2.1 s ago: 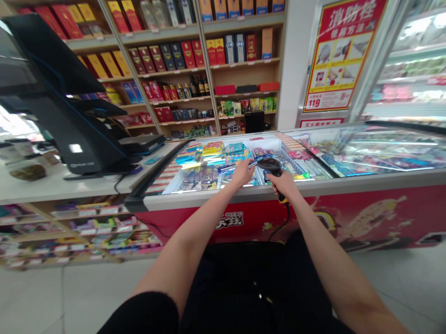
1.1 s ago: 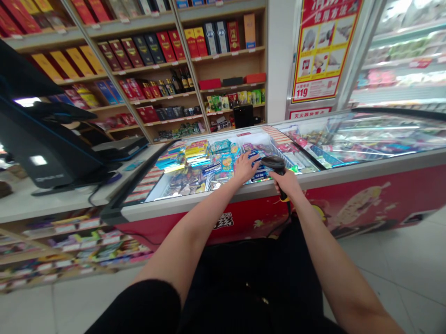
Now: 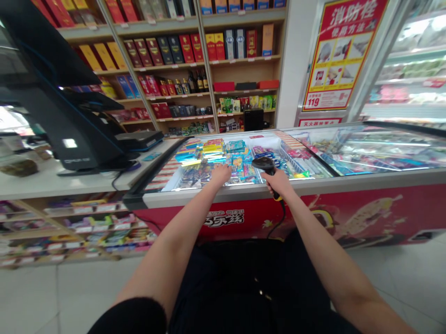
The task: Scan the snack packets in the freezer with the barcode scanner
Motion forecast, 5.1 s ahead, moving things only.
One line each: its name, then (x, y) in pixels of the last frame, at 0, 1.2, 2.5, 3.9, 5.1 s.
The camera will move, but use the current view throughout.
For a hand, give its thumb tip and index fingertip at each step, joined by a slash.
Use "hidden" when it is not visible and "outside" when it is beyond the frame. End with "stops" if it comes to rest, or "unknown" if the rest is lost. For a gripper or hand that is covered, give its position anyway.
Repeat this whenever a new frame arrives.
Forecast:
black and yellow barcode scanner: (268, 172) (259, 173) stops

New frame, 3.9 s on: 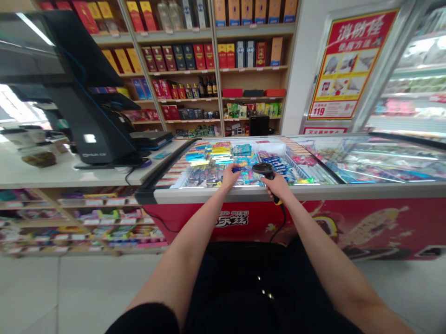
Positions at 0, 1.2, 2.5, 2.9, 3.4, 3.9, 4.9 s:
black and yellow barcode scanner: (268, 176) (268, 177) (303, 173) (303, 175) (286, 177) (264, 176) (260, 176)
dark blue snack packet: (238, 169) (235, 169) (278, 164) (281, 169) hidden hidden hidden
left hand: (239, 173)/(240, 168) (237, 170)/(236, 169) (278, 167)/(278, 166) (281, 172)/(281, 169) (256, 167)/(253, 163) (230, 171)/(226, 174) (243, 177)/(238, 179)
right hand: (260, 178)/(265, 181) (261, 180)/(266, 183) (293, 174)/(298, 178) (294, 176)/(299, 180) (279, 178)/(284, 181) (256, 178)/(261, 180) (252, 179)/(257, 180)

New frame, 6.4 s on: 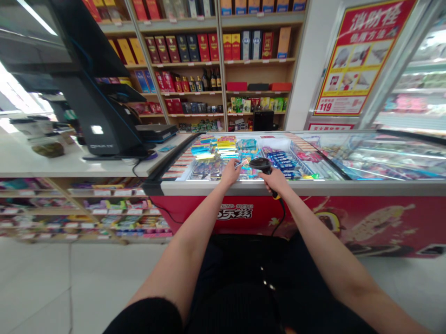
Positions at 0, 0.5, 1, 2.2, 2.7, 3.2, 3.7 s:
black and yellow barcode scanner: (265, 172) (265, 172) (265, 172) (311, 168) (309, 170) (298, 167) (278, 164)
dark blue snack packet: (240, 165) (239, 165) (239, 166) (287, 166) hidden hidden hidden
left hand: (240, 166)/(239, 163) (240, 167)/(239, 163) (240, 167)/(240, 164) (293, 174)/(289, 161) (291, 171)/(287, 159) (284, 168)/(282, 154) (246, 140)/(243, 135)
right hand: (258, 175)/(263, 176) (258, 175)/(262, 175) (260, 174)/(264, 177) (302, 168)/(306, 172) (300, 170)/(305, 175) (289, 166)/(295, 169) (270, 165)/(274, 168)

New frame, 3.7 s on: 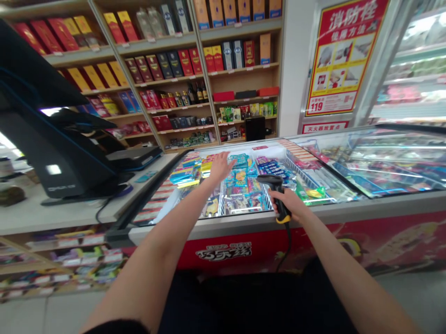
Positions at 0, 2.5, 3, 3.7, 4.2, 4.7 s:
black and yellow barcode scanner: (276, 191) (293, 178) (313, 171) (262, 155) (265, 158) (265, 159)
pile of dark blue snack packets: (270, 170) hidden (300, 160) stops
right hand: (267, 192)/(272, 196) (285, 179)/(286, 180) (307, 173)/(307, 173) (257, 154)/(258, 156) (259, 160)/(264, 159) (259, 161)/(264, 161)

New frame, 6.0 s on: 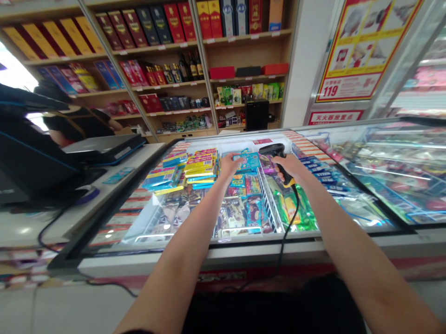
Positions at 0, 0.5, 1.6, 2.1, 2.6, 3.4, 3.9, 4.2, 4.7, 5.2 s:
black and yellow barcode scanner: (277, 160) (303, 150) (277, 159) (268, 167) (270, 164) (270, 163) (287, 158) (297, 153) (300, 152) (294, 154)
teal snack packet: (246, 161) (272, 162) hidden hidden hidden hidden hidden hidden hidden hidden
teal snack packet: hidden hidden (241, 161) (240, 162) (241, 161) (241, 160) (251, 159) (267, 161) (278, 163) (277, 165)
left hand: (242, 159)/(240, 156) (265, 159)/(265, 156) (234, 161)/(234, 159) (236, 161)/(229, 155) (231, 159)/(229, 150) (232, 157)/(232, 152) (241, 160)/(241, 156) (256, 160)/(255, 158) (265, 166)/(266, 160) (258, 163)/(259, 157)
right hand: (270, 161)/(276, 164) (294, 151)/(297, 153) (270, 161)/(275, 164) (260, 169)/(265, 170) (262, 167)/(268, 169) (264, 165)/(270, 169) (278, 158)/(284, 161) (288, 155)/(293, 158) (292, 152)/(294, 154) (285, 154)/(289, 157)

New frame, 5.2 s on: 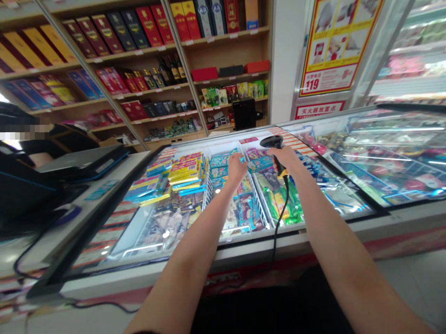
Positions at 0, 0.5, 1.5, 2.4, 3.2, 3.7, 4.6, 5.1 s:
black and yellow barcode scanner: (276, 151) (252, 165) (252, 166) (254, 163) (268, 157) (281, 149) (274, 152) (258, 160)
teal snack packet: hidden (224, 166) (227, 169) (222, 163) (233, 161) (260, 160) (259, 162) hidden
left hand: (244, 163)/(245, 157) (223, 170)/(218, 166) (226, 170)/(222, 167) (213, 161)/(213, 156) (225, 161)/(226, 158) (251, 160)/(249, 157) (238, 164)/(227, 159) (220, 166)/(217, 158)
right hand: (268, 152)/(271, 154) (244, 167)/(251, 170) (243, 168)/(250, 170) (246, 166)/(253, 168) (259, 158)/(265, 161) (273, 150)/(276, 152) (265, 153)/(269, 155) (251, 164)/(256, 164)

